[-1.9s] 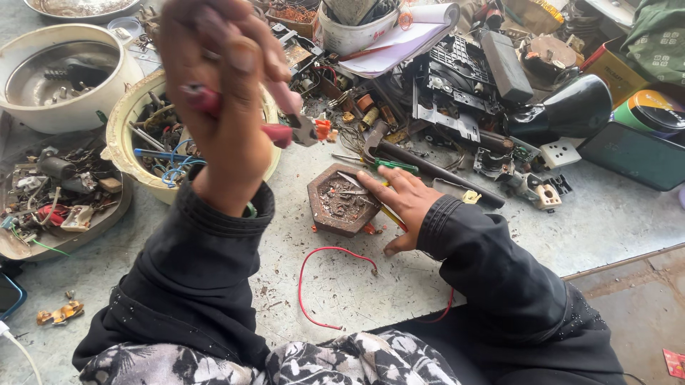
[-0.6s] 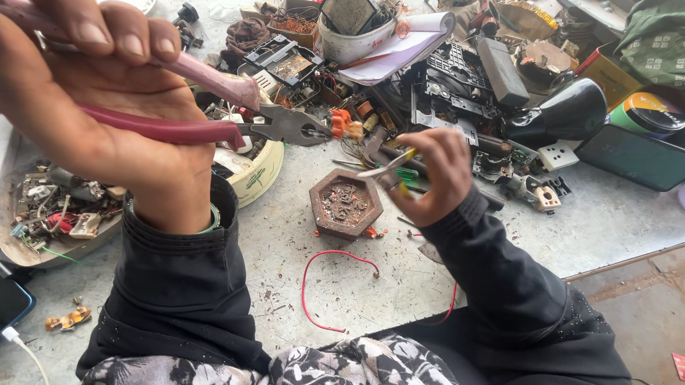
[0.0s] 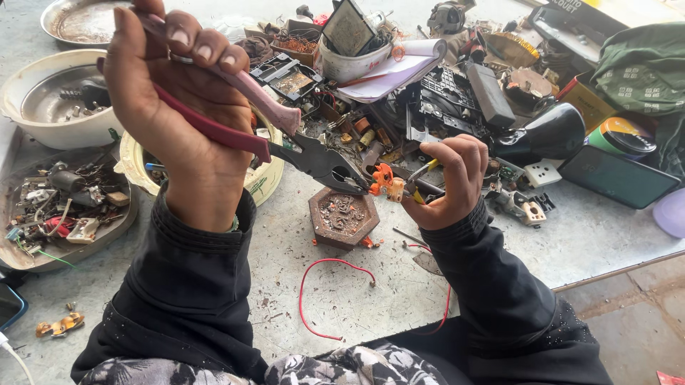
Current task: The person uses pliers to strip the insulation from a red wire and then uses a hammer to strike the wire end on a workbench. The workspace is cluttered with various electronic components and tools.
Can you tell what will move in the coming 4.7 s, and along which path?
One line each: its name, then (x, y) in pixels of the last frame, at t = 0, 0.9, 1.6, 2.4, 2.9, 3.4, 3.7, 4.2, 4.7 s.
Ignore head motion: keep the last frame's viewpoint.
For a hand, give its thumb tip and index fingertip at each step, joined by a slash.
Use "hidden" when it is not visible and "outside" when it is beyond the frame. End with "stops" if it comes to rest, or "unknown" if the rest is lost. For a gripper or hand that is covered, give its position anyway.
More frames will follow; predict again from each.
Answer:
large pink-handled pliers: (273, 134) (273, 125) (286, 126) (288, 142) (292, 148) (330, 133) (355, 161) (360, 186) (360, 186)
small cutters with yellow and red handles: (413, 182) (409, 181) (406, 176) (382, 182) (397, 173) (409, 171) (418, 156) (406, 159) (395, 157)
small orange plastic component: (386, 181) (380, 168) (380, 160) (356, 161) (368, 144) (387, 144) (403, 129) (385, 138) (374, 129)
left hand: (121, 34)/(162, 35) (124, 22)/(166, 32) (145, 30)/(177, 21) (194, 67)/(194, 50) (299, 85)/(295, 62) (364, 116)/(351, 99) (382, 173)/(375, 138) (385, 173)/(388, 129) (379, 142)/(375, 116)
right hand: (396, 179)/(426, 146) (396, 186)/(419, 149) (404, 183)/(416, 149) (378, 212)/(383, 208) (386, 202)/(386, 198) (389, 171)/(392, 165) (403, 158)/(402, 163) (396, 159)/(403, 151) (383, 172)/(397, 167)

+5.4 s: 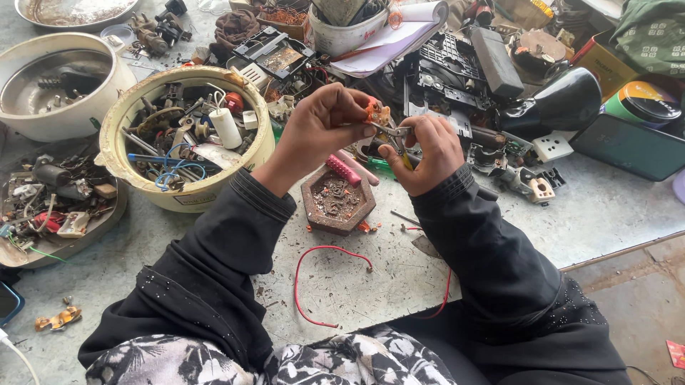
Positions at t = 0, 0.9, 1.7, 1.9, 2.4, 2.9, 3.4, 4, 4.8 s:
small orange plastic component: (376, 112) (381, 111) (381, 127) (378, 125) (373, 116) (390, 122) (382, 127) (381, 110) (339, 83)
left hand: (370, 129)/(360, 119) (376, 125)/(369, 98) (388, 147)/(386, 94) (390, 144)/(391, 109) (386, 132)/(384, 95) (421, 181)/(405, 146) (421, 191)/(396, 144) (389, 134)/(370, 89) (329, 86)/(336, 79)
right hand: (382, 149)/(404, 131) (378, 155)/(391, 138) (382, 152)/(386, 150) (383, 156)/(386, 141) (371, 170)/(386, 116) (384, 160)/(379, 147) (389, 167)/(380, 156) (391, 152)/(396, 129) (392, 157)/(402, 117)

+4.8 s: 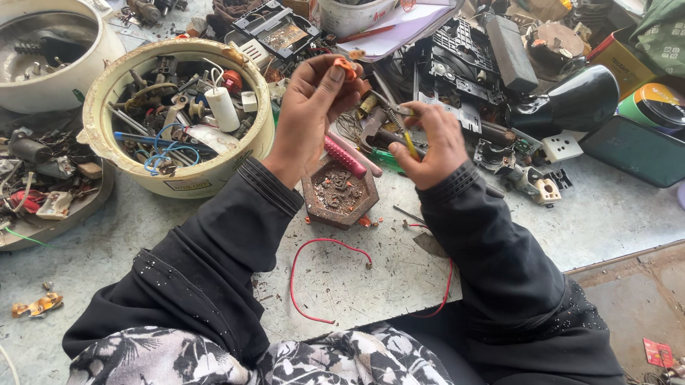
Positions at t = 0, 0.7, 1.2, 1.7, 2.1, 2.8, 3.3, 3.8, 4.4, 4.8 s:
small cutters with yellow and red handles: (400, 121) (394, 141) (389, 158) hidden hidden (389, 148) stops
small orange plastic component: (345, 67) (339, 148) (308, 164) (332, 158) (348, 153) (324, 162) (311, 165) stops
left hand: (334, 70)/(342, 63) (333, 150)/(341, 139) (300, 162)/(312, 153) (329, 160)/(334, 149) (353, 162)/(352, 148) (326, 175)/(325, 158) (313, 176)/(312, 159) stops
right hand: (394, 149)/(407, 107) (347, 184)/(355, 130) (345, 165)/(350, 122) (344, 166)/(343, 146) (361, 158)/(363, 144) (660, 157)/(641, 186) (653, 158)/(648, 195) (643, 166)/(650, 193) (644, 173)/(660, 166) (629, 168)/(635, 147)

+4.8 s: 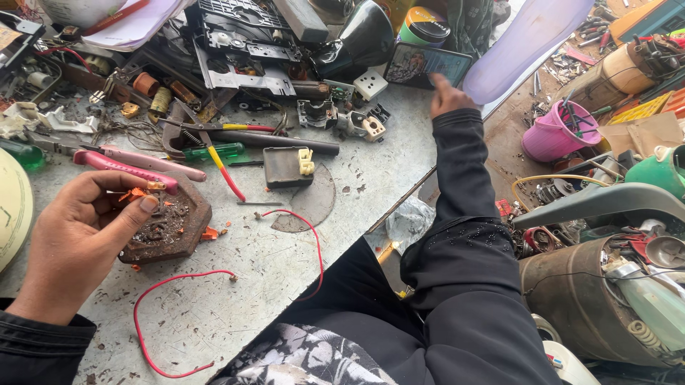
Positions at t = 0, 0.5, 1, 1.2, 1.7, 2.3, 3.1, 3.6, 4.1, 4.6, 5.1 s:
small orange plastic component: (140, 194) (150, 192) (151, 192) (146, 193) (140, 197) (142, 196) (152, 200) (144, 201) (123, 193) (143, 192) (168, 174)
black smartphone: (427, 67) (422, 67) (449, 44) (436, 39) (432, 37) (421, 53) stops
left hand: (147, 206)/(140, 186) (160, 204)/(152, 183) (160, 203)/(154, 184) (156, 203)/(150, 185) (146, 210)/(141, 189) (150, 207)/(142, 185) (158, 215)/(151, 188) (155, 217)/(143, 187) (129, 206)/(123, 181) (150, 200)/(143, 179) (177, 181)/(171, 163)
right hand: (435, 84)/(433, 65) (437, 46)/(437, 26) (456, 32)/(462, 19) (444, 28)/(442, 12) (440, 26)/(443, 17) (465, 29)/(477, 24) (181, 213)/(162, 190) (171, 209)/(151, 184) (172, 191)/(149, 174) (184, 175)/(175, 160) (219, 145)/(207, 136)

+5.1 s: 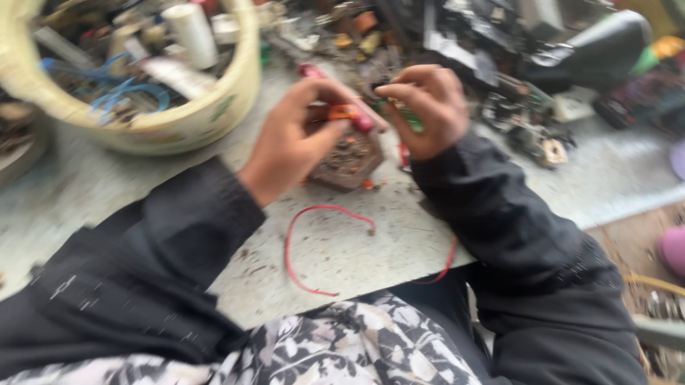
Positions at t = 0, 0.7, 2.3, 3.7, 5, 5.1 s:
small orange plastic component: (341, 112) (355, 122) (347, 134) (343, 130) (351, 144) (350, 145)
black smartphone: (640, 98) (640, 98) hidden (678, 81) stops
left hand: (344, 122)/(349, 104) (349, 132)/(355, 99) (339, 144)/(346, 124) (339, 137)/(345, 113) (342, 155)/(343, 134) (342, 157)/(344, 135)
right hand: (385, 104)/(383, 92) (380, 123)/(375, 101) unknown

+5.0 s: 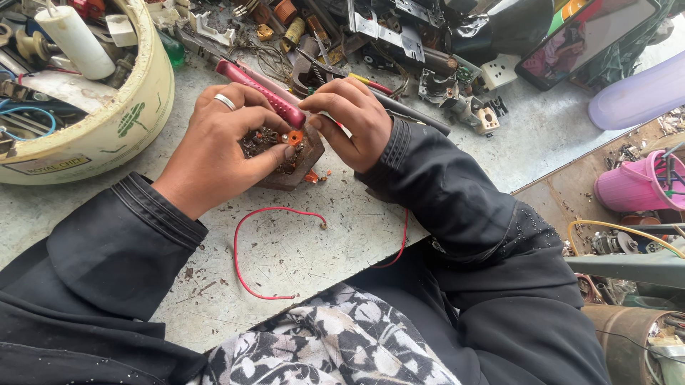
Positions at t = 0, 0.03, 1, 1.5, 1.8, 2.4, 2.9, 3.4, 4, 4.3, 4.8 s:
small orange plastic component: (294, 139) (294, 140) (297, 142) (296, 150) (298, 153) (302, 148) (296, 149) (296, 127) (297, 136) (299, 137) (300, 141)
left hand: (288, 152)/(285, 129) (287, 153)/(286, 130) (287, 157)/(285, 137) (288, 162)/(287, 141) (290, 166)/(291, 144) (293, 162)/(299, 137) (284, 158)/(293, 135) (284, 140)/(303, 100) (292, 153)/(292, 121) (295, 153)/(291, 123) (293, 156)/(294, 128)
right hand: (314, 122)/(304, 105) (315, 121)/(304, 105) (343, 164)/(349, 148) (342, 158)/(346, 148) (356, 167)/(367, 155) (360, 173)/(338, 154) (347, 177)/(330, 156) (339, 163)/(340, 153) (348, 161)/(329, 144) (364, 169)/(335, 146) (365, 175)/(335, 148)

